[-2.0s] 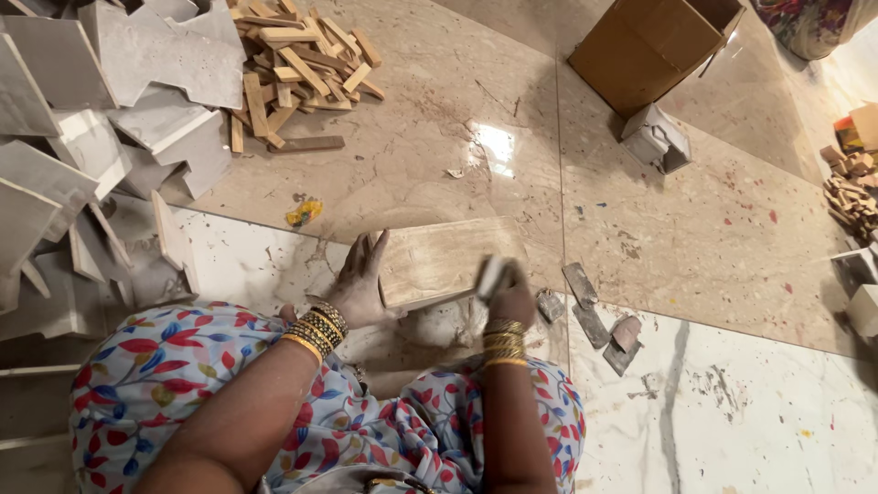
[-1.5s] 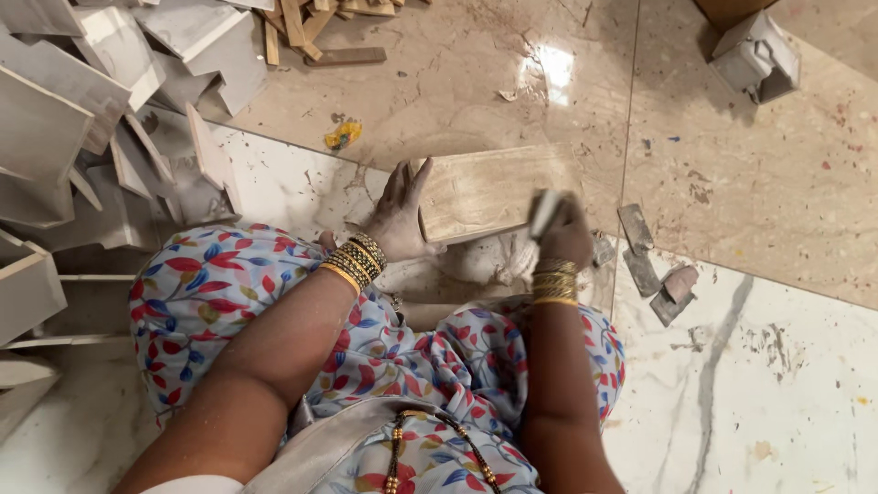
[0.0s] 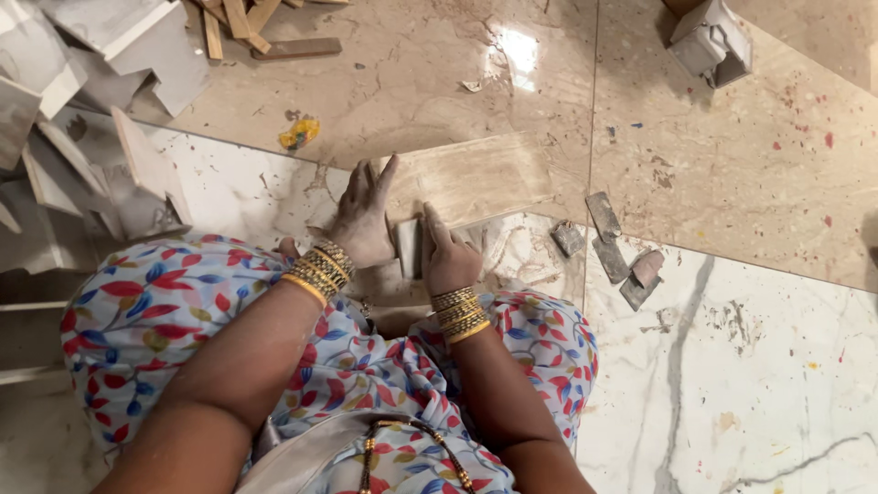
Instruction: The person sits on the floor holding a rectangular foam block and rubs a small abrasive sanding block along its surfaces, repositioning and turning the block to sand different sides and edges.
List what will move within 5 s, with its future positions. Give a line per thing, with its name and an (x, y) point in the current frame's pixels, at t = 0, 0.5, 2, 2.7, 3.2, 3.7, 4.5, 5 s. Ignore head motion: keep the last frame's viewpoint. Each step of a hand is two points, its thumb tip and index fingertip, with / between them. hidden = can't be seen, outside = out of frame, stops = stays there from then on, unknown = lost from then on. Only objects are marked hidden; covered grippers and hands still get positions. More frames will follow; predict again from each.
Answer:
pale rectangular hollow block: (464, 182) (457, 189) (462, 186) (473, 185) (482, 186) (466, 196) (465, 203) (462, 187)
small grey sanding block: (410, 247) (473, 212) (494, 199) (427, 190) (414, 214) (442, 188) (498, 177) (519, 170)
left hand: (404, 243)/(390, 152) (405, 250)/(385, 154) (404, 250)/(391, 157) (427, 254)/(399, 162) (430, 257)/(398, 166) (427, 264)/(388, 173) (422, 270)/(393, 179) (411, 256)/(373, 156)
right hand: (432, 230)/(431, 205) (473, 220)/(490, 193) (498, 199)/(507, 184) (437, 192)/(435, 158) (415, 205)/(420, 173) (434, 182)/(453, 157) (493, 188)/(508, 160) (540, 166)/(544, 136)

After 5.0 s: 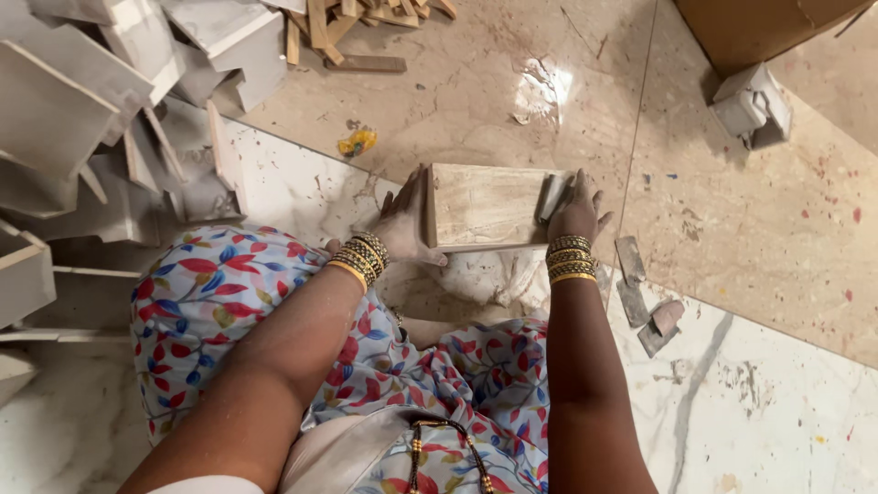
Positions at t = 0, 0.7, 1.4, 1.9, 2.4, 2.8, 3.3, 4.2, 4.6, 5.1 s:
pale rectangular hollow block: (501, 207) (504, 205) (515, 223) (515, 226) (518, 221) (508, 227) (498, 222) (488, 214) (495, 220) (497, 217)
small grey sanding block: (554, 198) (432, 154) (423, 222) (418, 190) (451, 158) (567, 221) (507, 228) (525, 217) (481, 211) (456, 207)
left hand: (443, 267)/(420, 168) (437, 262)/(412, 166) (442, 264)/(446, 190) (442, 270)/(448, 225) (446, 270)/(429, 178) (439, 272)/(425, 175) (426, 266)/(415, 171) (446, 254)/(434, 162) (434, 265)/(431, 169) (431, 265)/(428, 168)
right hand: (575, 197)/(583, 169) (440, 139)/(439, 114) (437, 212)/(426, 180) (430, 177)/(425, 143) (456, 162)/(461, 125) (542, 240)/(583, 209) (497, 245)/(526, 217) (519, 195)/(547, 177) (461, 230)/(473, 194) (436, 219)/(447, 184)

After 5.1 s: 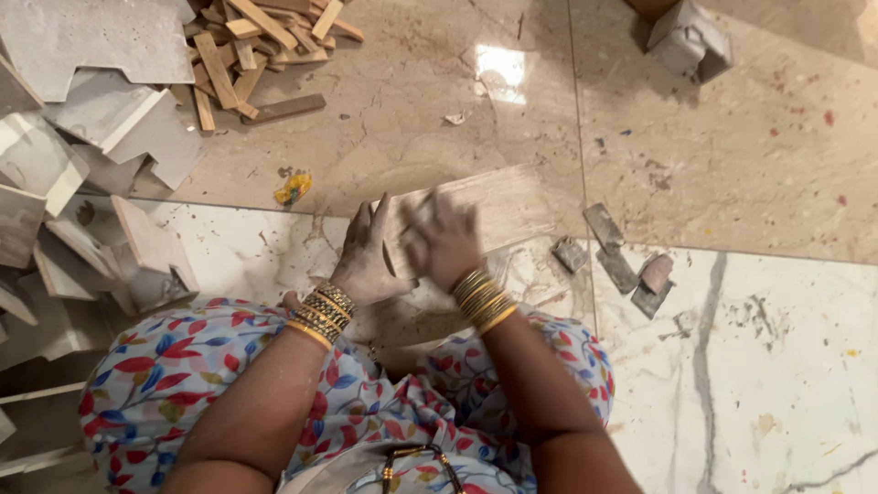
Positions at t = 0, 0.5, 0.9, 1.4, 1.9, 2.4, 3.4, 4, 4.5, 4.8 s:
small grey sanding block: (423, 222) (440, 204) (453, 190) (508, 188) hidden hidden (476, 191) (472, 185) (422, 206) (508, 176)
right hand: (406, 239)/(408, 202) (390, 229)/(394, 192) (427, 209)/(436, 174) (481, 208)/(498, 172) (518, 199)/(539, 175) (526, 202)/(547, 182) (451, 195)/(463, 170) (448, 192)/(463, 173) (396, 226)/(401, 189) (468, 217)/(487, 169)

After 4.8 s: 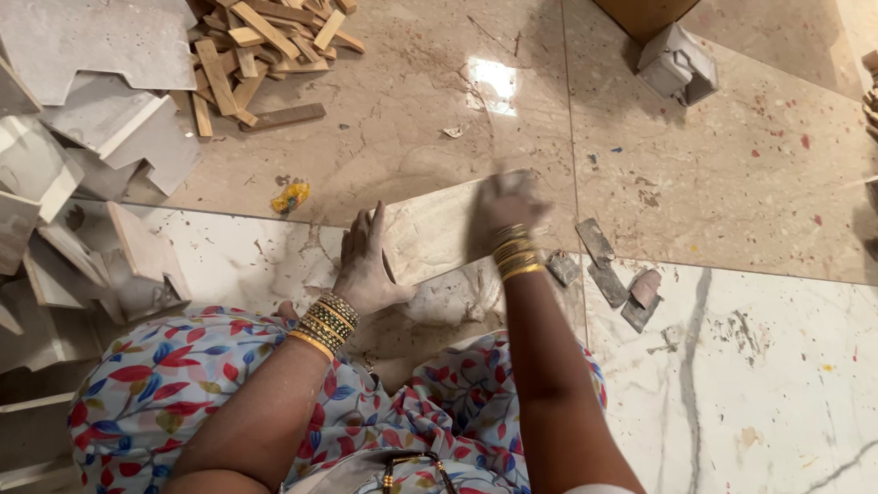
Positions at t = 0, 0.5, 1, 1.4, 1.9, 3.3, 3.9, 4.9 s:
small grey sanding block: (506, 188) (540, 206) (538, 213) (474, 243) (470, 247) (528, 293) (488, 226) (446, 255)
right hand: (466, 228)/(486, 181) (518, 192)/(535, 174) (513, 208)/(528, 188) (459, 255)/(467, 226) (455, 259)/(467, 229) (532, 265)/(548, 266) (494, 218)/(521, 200) (464, 256)/(466, 246)

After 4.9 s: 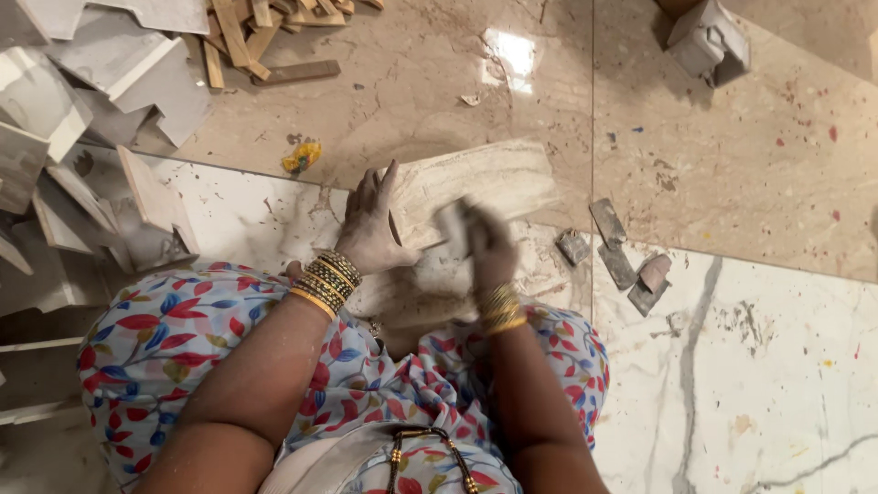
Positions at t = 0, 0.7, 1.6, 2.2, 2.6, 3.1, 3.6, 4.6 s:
pale rectangular hollow block: (469, 193) (467, 190) (466, 190) (463, 187) (464, 186) (464, 184) (463, 185) (423, 176)
small grey sanding block: (457, 228) (539, 197) (539, 195) (533, 188) (541, 190) (533, 187) (537, 186) (504, 229)
left hand: (416, 258)/(391, 159) (420, 259)/(394, 160) (417, 259)/(394, 162) (417, 254)/(400, 160) (416, 256)/(397, 163) (418, 255)/(402, 164) (419, 259)/(402, 162) (346, 159)/(317, 122)
right hand: (475, 230)/(477, 220) (550, 193)/(550, 181) (551, 189)/(549, 180) (539, 188)/(536, 174) (551, 188)/(550, 184) (541, 184)/(539, 180) (543, 182)/(536, 183) (524, 226)/(523, 211)

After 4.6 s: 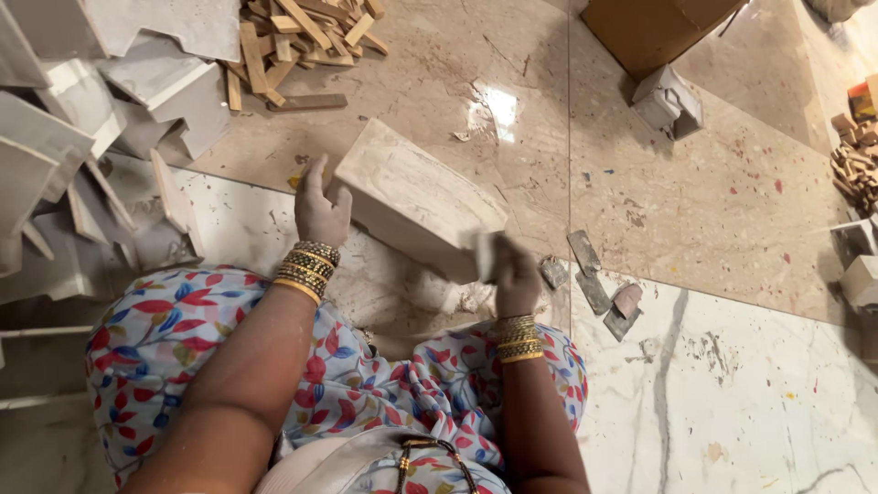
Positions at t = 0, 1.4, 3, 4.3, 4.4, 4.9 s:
small grey sanding block: (488, 257) (463, 248) (513, 239) (446, 264) (437, 271) (423, 240)
left hand: (346, 184)/(321, 150) (350, 299)/(347, 296) outside (402, 211)/(392, 179) (409, 194)/(394, 148) (413, 191)/(380, 155)
right hand: (507, 254)/(506, 240) (477, 247)/(476, 234) (534, 237)/(529, 220) (466, 261)/(465, 248) (452, 264)/(457, 250) (442, 229)/(440, 224)

